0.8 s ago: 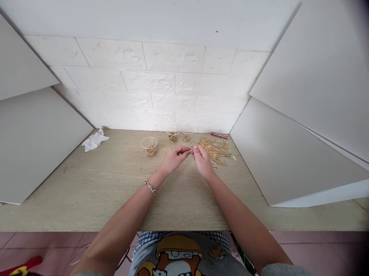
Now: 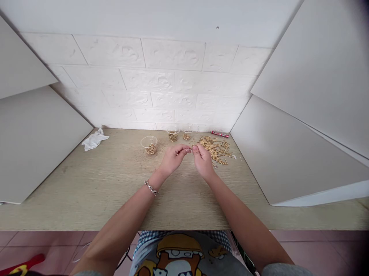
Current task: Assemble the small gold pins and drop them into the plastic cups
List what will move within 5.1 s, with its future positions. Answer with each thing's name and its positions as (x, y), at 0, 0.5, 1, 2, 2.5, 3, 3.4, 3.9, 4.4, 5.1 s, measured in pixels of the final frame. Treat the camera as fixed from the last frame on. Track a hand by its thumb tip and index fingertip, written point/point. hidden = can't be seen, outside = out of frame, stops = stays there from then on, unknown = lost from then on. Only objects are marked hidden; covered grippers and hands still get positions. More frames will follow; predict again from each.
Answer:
left hand: (189, 149)/(192, 150) (188, 150)/(191, 151) (188, 152)/(191, 154) (180, 150)/(185, 149) (183, 148)/(187, 152) (190, 148)/(190, 157) (190, 148)/(189, 156) (192, 149)/(190, 157) (183, 149)/(182, 157) (181, 141)/(186, 149)

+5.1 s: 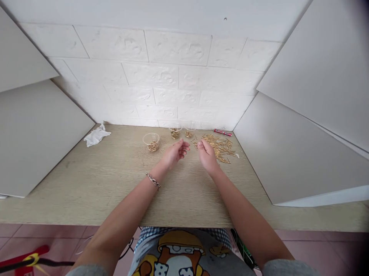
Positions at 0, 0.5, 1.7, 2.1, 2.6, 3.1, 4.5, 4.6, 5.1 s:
small gold pin: hidden (192, 145) (178, 139) (180, 142) (182, 143) (183, 144) (183, 143) (183, 142) (188, 146)
left hand: (184, 139)/(189, 146) (192, 148)/(191, 146) (179, 138)/(179, 140) (181, 142)/(181, 142) (182, 143)/(183, 143) (183, 144)/(184, 144) (184, 140)/(185, 150) (184, 140)/(183, 151) (190, 145)/(189, 149)
right hand: (199, 141)/(201, 151) (194, 146)/(193, 154) unknown

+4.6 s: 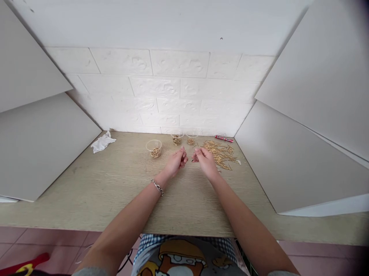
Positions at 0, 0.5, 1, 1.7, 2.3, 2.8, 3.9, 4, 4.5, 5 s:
small gold pin: (184, 149) (189, 153) (191, 152) (191, 153) (191, 153) (190, 154) (191, 155) (190, 155) (189, 152) (186, 152)
left hand: (185, 146)/(184, 157) (191, 152)/(190, 155) (191, 151)/(192, 155) (191, 152)/(190, 158) (190, 152)/(189, 158) (190, 153)/(189, 159) (189, 153)/(187, 159) (189, 153)/(188, 159) (187, 147)/(189, 154) (187, 147)/(185, 152)
right hand: (195, 148)/(193, 155) (193, 152)/(193, 153) (195, 152)/(192, 152) (195, 154)/(192, 155) (194, 154)/(191, 156) (193, 155)/(191, 157) (192, 156)/(190, 158) (192, 156)/(190, 158) (193, 154)/(190, 154) (195, 151)/(191, 151)

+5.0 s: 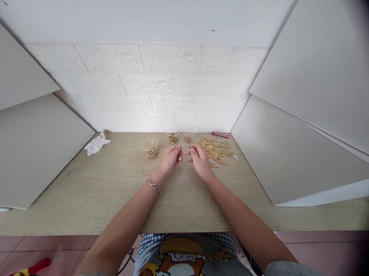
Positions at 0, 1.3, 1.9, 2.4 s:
left hand: (183, 146)/(181, 151) (179, 157)/(187, 151) (183, 160)/(190, 151) (189, 152)/(189, 158)
right hand: (191, 149)/(188, 149) (189, 154)/(188, 157) (188, 154)/(187, 156) (193, 148)/(195, 157)

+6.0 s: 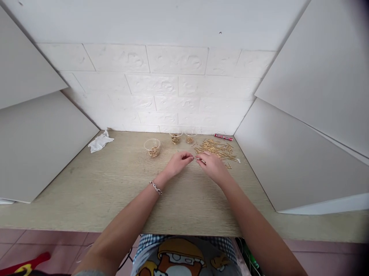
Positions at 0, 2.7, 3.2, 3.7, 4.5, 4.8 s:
left hand: (193, 158)/(194, 161) (176, 147)/(181, 148) (179, 150)/(182, 152) (178, 148)/(180, 153) stops
right hand: (198, 161)/(195, 160) (170, 155)/(173, 159) (179, 147)/(179, 153) (167, 139)/(174, 140) (172, 134)/(175, 137) (175, 138)/(177, 146)

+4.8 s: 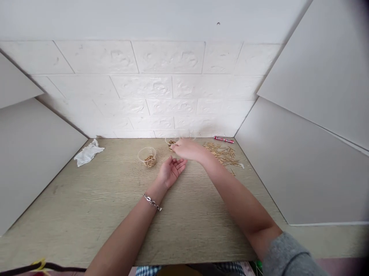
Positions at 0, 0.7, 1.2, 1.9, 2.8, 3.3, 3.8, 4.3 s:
left hand: (174, 156)/(177, 160) (180, 158)/(186, 158) (183, 159)/(193, 160) (184, 159)/(182, 165) (178, 160)/(179, 159) (179, 163)/(178, 158) (173, 162)/(176, 162) (171, 163)/(172, 165)
right hand: (172, 146)/(175, 155) (184, 166)/(181, 166) (186, 171)/(183, 173) (188, 164)/(188, 170) (211, 147)/(212, 153) (202, 154)/(203, 159) (200, 157)/(200, 160) (197, 159)/(198, 163)

